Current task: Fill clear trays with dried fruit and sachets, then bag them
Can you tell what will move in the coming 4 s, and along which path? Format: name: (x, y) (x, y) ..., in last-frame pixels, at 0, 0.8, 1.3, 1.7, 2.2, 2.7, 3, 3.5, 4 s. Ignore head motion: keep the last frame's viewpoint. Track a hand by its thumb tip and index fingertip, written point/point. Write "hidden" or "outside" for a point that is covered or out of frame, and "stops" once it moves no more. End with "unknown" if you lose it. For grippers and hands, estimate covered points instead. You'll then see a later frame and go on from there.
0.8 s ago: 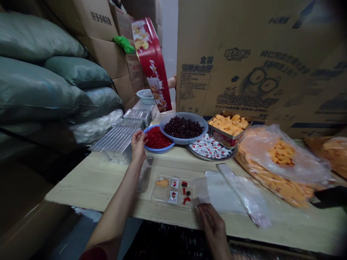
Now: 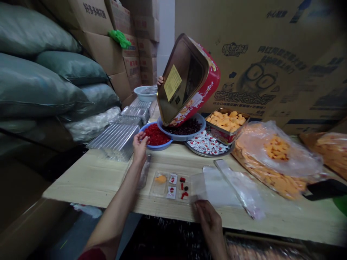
left hand: (148, 137)/(143, 133) (152, 139)/(147, 135) (153, 140)/(148, 135) (155, 140)/(150, 136) (155, 142)/(151, 137) (162, 139)/(159, 134) (161, 171)/(164, 169) (161, 180)/(166, 175) (161, 175)/(167, 172)

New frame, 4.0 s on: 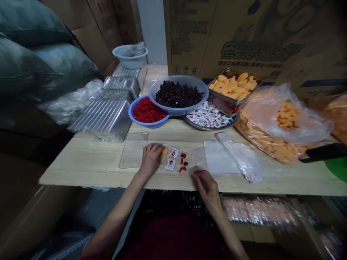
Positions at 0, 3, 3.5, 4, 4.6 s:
red tin of orange dried fruit: (232, 92) hidden outside outside outside
left hand: (160, 153)/(166, 149) (244, 75)/(242, 28) (235, 88)/(231, 64) (241, 63)/(247, 44) (239, 117)/(241, 106)

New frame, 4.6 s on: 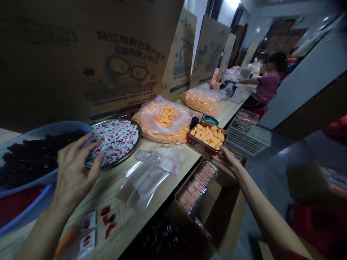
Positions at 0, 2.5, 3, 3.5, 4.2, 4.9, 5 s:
orange dried fruit slice: hidden hidden hidden hidden outside (60, 255) (59, 259)
left hand: (104, 156)/(103, 145) (111, 205)/(103, 193) outside outside outside outside outside
right hand: (218, 147)/(218, 146) (200, 141)/(204, 126) (161, 117)/(163, 118) (159, 111)/(164, 114) outside/(39, 251) (69, 246)/(58, 247) (73, 249)/(62, 250)

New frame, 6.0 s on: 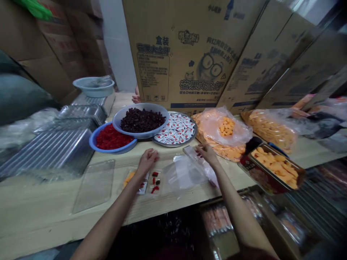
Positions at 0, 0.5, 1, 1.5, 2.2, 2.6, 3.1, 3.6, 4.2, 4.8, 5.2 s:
clear compartment tray with fruit and sachets: (143, 182) (143, 182) (143, 182) (143, 182) (142, 183) (142, 189) stops
orange dried fruit slice: (127, 184) (127, 184) (127, 184) (127, 184) (126, 187) (128, 195) (125, 198) stops
clear plastic tray lid: (95, 185) (95, 185) (95, 185) (95, 185) (95, 185) (95, 185) (95, 185) (98, 188) (97, 189) (92, 188) (137, 189)
left hand: (158, 150)/(154, 151) (166, 142)/(160, 144) (161, 148)/(155, 146) (133, 168)/(132, 165) (119, 187)/(121, 179) (122, 198)/(123, 187) (103, 208)/(99, 214) (112, 180)/(112, 183) (109, 180)/(112, 182) (77, 188)/(79, 188) (112, 216)/(122, 212)
right hand: (197, 146)/(198, 147) (185, 136)/(186, 136) (185, 136)/(186, 137) (184, 147)/(188, 142) (160, 189)/(160, 177) (157, 196)/(156, 183) (161, 200)/(157, 189) (153, 203)/(147, 195) (160, 200)/(155, 192) (150, 198)/(146, 193) (151, 192)/(153, 181)

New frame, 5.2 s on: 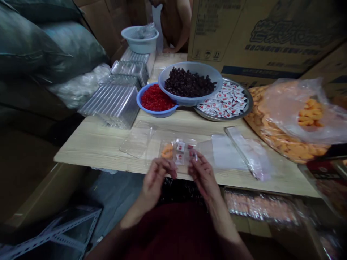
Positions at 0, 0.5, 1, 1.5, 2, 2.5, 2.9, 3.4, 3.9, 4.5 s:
clear compartment tray with fruit and sachets: (178, 153) (178, 151) (175, 160) (178, 163) (169, 155) (173, 152) (185, 157) (190, 161) (193, 160) (190, 164)
orange dried fruit slice: (166, 155) (168, 153) (162, 164) (166, 168) (159, 165) (165, 163) (175, 167) (178, 168) (180, 166) (175, 168)
clear plastic tray lid: (178, 152) (178, 150) (175, 159) (178, 161) (171, 154) (175, 151) (187, 155) (191, 160) (195, 159) (192, 163)
left hand: (162, 168)/(168, 167) (163, 143)/(161, 135) (159, 148)/(161, 143) (166, 155)/(161, 146) (163, 154)/(162, 152) (166, 152)/(166, 152) (178, 157)/(175, 154) (183, 157)/(181, 153) (186, 158)/(185, 154) (181, 159)/(182, 156)
right hand: (192, 159)/(192, 150) (194, 154)/(197, 145) (195, 160)/(194, 151) (198, 162)/(194, 154) (205, 163)/(204, 160) (210, 156)/(210, 160) (214, 156)/(213, 159) (208, 149)/(206, 151) (215, 145)/(213, 149) (212, 148)/(211, 151)

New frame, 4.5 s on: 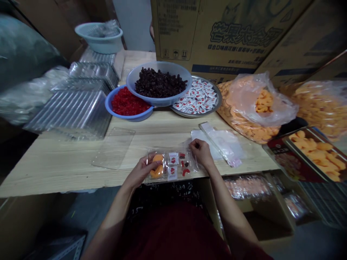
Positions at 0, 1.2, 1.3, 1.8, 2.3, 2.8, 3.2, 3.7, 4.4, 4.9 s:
clear compartment tray with fruit and sachets: (172, 165) (174, 156) (174, 156) (177, 159) (172, 154) (173, 159) (176, 167) (181, 163) (188, 153) (198, 151)
orange dried fruit slice: (157, 172) (163, 165) (164, 164) (167, 168) (164, 165) (167, 171) (170, 179) (174, 174) (185, 165) (192, 160)
clear plastic tray lid: (172, 165) (174, 155) (174, 155) (177, 158) (172, 153) (173, 158) (176, 166) (181, 162) (188, 153) (198, 150)
clear plastic bag: (203, 148) (203, 146) (204, 147) (204, 147) (203, 147) (203, 147) (201, 148) (196, 151) (192, 152) (197, 151)
left hand: (161, 162)/(163, 158) (163, 154)/(162, 153) (164, 155)/(163, 153) (167, 158)/(166, 156) (163, 155)/(162, 154) (165, 161)/(161, 156) (167, 168)/(166, 163) (171, 163)/(171, 159) (171, 155)/(171, 156) (184, 161)/(180, 161)
right hand: (191, 145)/(191, 148) (198, 159)/(195, 155) (200, 161)/(197, 156) (195, 156)/(193, 150) (200, 155)/(197, 150) (192, 149)/(191, 149) (191, 144)/(189, 146) (189, 151)/(188, 152) (180, 163)/(176, 166) (178, 168)/(175, 169)

